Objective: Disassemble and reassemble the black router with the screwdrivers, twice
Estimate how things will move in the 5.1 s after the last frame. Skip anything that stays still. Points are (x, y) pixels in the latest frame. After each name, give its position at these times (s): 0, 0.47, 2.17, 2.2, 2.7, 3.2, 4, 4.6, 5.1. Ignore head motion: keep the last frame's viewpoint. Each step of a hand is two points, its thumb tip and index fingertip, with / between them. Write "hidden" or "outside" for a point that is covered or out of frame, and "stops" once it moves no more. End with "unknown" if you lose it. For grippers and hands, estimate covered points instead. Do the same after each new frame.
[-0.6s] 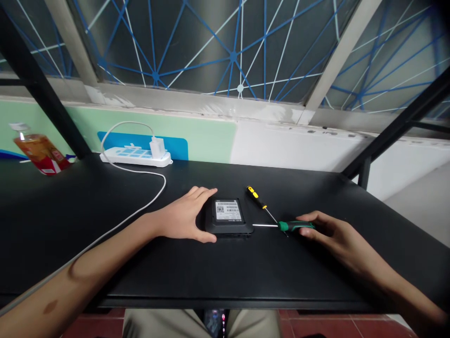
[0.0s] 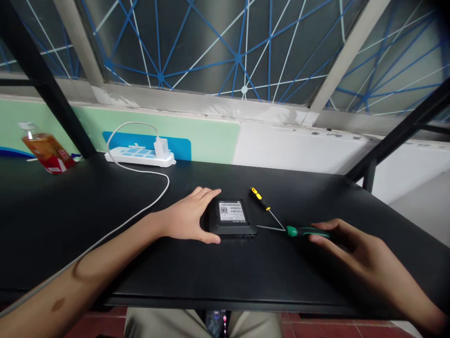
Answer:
green and black screwdriver: (297, 232) (288, 228) (291, 223) (290, 223) (291, 221) (323, 215) (313, 215) (306, 215) (306, 215)
left hand: (219, 241)/(223, 191) (219, 242)/(223, 190) (224, 245)/(224, 190) (225, 245)/(224, 190) (224, 245)/(225, 191) (222, 246)/(223, 190) (219, 246)/(222, 188) (227, 244)/(227, 189) (224, 246)/(230, 190)
right hand: (311, 239)/(314, 231) (301, 235)/(302, 226) (303, 227)/(305, 222) (303, 227)/(305, 221) (302, 226)/(306, 218) (332, 221)/(337, 216) (263, 196)/(268, 190) (233, 192)/(240, 197) (231, 184)/(243, 202)

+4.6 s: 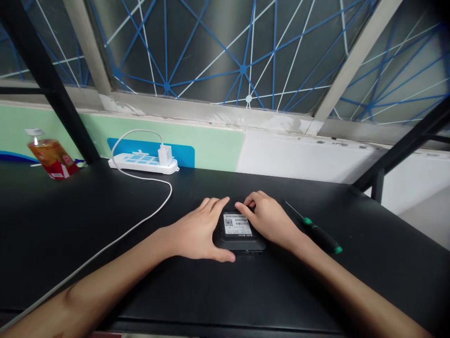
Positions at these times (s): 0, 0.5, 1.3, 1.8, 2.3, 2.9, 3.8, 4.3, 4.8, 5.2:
black router cover with label and metal plate: (238, 228) (240, 231) (232, 226) (239, 219) (249, 204) (248, 211) (252, 207) (246, 203) (248, 199) (244, 199)
black router body with green circuit board: (240, 250) (240, 253) (242, 243) (237, 237) (236, 228) (206, 216) (215, 221) stops
left hand: (234, 260)/(232, 199) (230, 262)/(236, 200) (219, 256)/(226, 196) (220, 258)/(217, 188) (206, 255)/(215, 191) (194, 227)/(199, 180) (248, 236)/(251, 178) (257, 232)/(255, 174) (251, 222)/(248, 173) (246, 215)/(243, 175)
right hand: (239, 202)/(245, 207) (237, 194)/(249, 212) (241, 261)/(233, 202) (247, 246)/(244, 192) (254, 228)/(255, 182) (255, 236)/(251, 184) (253, 247)/(273, 169) (245, 249)/(259, 176) (243, 235)/(259, 176) (245, 231)/(258, 177)

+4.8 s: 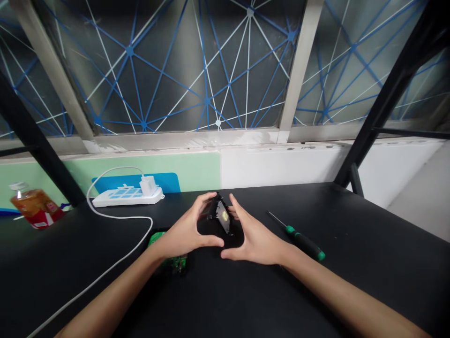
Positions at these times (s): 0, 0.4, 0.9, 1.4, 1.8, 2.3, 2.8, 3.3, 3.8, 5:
yellow and black screwdriver: (246, 218) (246, 218) hidden hidden hidden hidden hidden (258, 219) (258, 219) (244, 212)
black router cover with label and metal plate: (222, 219) (221, 219) (221, 218) (221, 218) (222, 218) (227, 215) (220, 233) (225, 264) (229, 270) (230, 266)
left hand: (225, 244)/(219, 194) (222, 237)/(216, 196) (219, 234)/(213, 197) (218, 234)/(212, 197) (218, 231)/(212, 201) (214, 226)/(213, 205) (213, 261)/(218, 204) (214, 307)/(221, 235) (228, 323)/(226, 244) (231, 314)/(220, 236)
right hand: (223, 258)/(232, 194) (225, 253)/(233, 194) (227, 246)/(232, 192) (227, 245)/(233, 192) (229, 240)/(236, 189) (230, 235)/(241, 188) (236, 264)/(227, 197) (247, 214)/(253, 206) (254, 216)/(252, 209) (244, 211)/(249, 186)

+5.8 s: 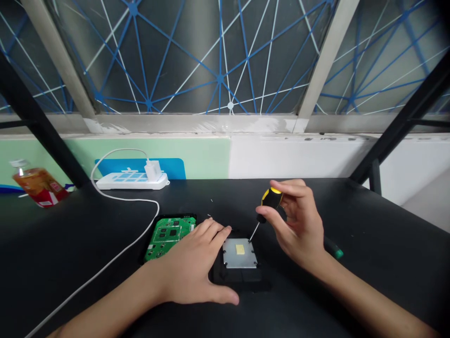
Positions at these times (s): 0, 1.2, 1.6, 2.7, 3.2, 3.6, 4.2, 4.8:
yellow and black screwdriver: (266, 208) (263, 212) (264, 214) (266, 218) (265, 218) (265, 219) (264, 217) (264, 214)
right hand: (259, 207)/(270, 184) (261, 214)/(267, 194) (276, 211)/(267, 190) (275, 216)/(272, 197) (269, 219)/(272, 199) (283, 217)/(272, 197) (269, 216)/(270, 196) (262, 215)/(271, 195)

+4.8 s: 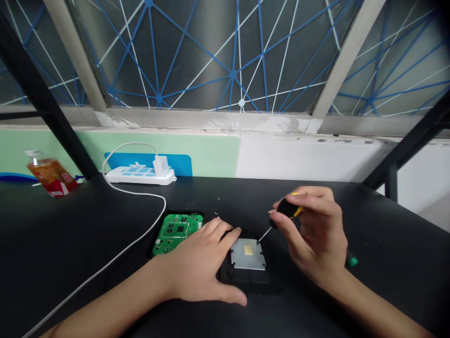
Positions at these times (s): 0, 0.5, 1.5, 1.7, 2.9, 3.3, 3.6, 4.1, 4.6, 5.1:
yellow and black screwdriver: (279, 216) (279, 216) (268, 205) (269, 205) (284, 226) (283, 226) (285, 234) (290, 243) (291, 246) (290, 247)
left hand: (252, 310)/(245, 232) (253, 310)/(246, 231) (251, 290)/(239, 236) (248, 275)/(240, 230) (240, 324)/(249, 245) stops
right hand: (275, 217)/(290, 197) (278, 213)/(286, 191) (276, 212)/(286, 190) (277, 212)/(288, 190) (283, 218)/(293, 190) (286, 220)/(292, 194) (296, 229)/(301, 208) (300, 234)/(302, 219) (278, 244)/(294, 220) (299, 252)/(309, 224)

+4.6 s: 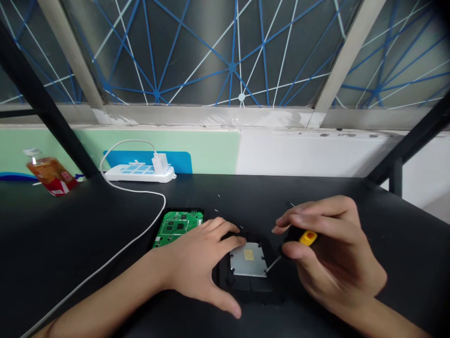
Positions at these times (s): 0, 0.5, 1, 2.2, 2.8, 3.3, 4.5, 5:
right hand: (279, 240)/(295, 216) (301, 250)/(311, 221) (317, 248)/(308, 223) (292, 239)/(309, 219) (327, 250)/(305, 221) (304, 258)/(310, 225) (330, 238)/(308, 221) (313, 247)/(306, 223)

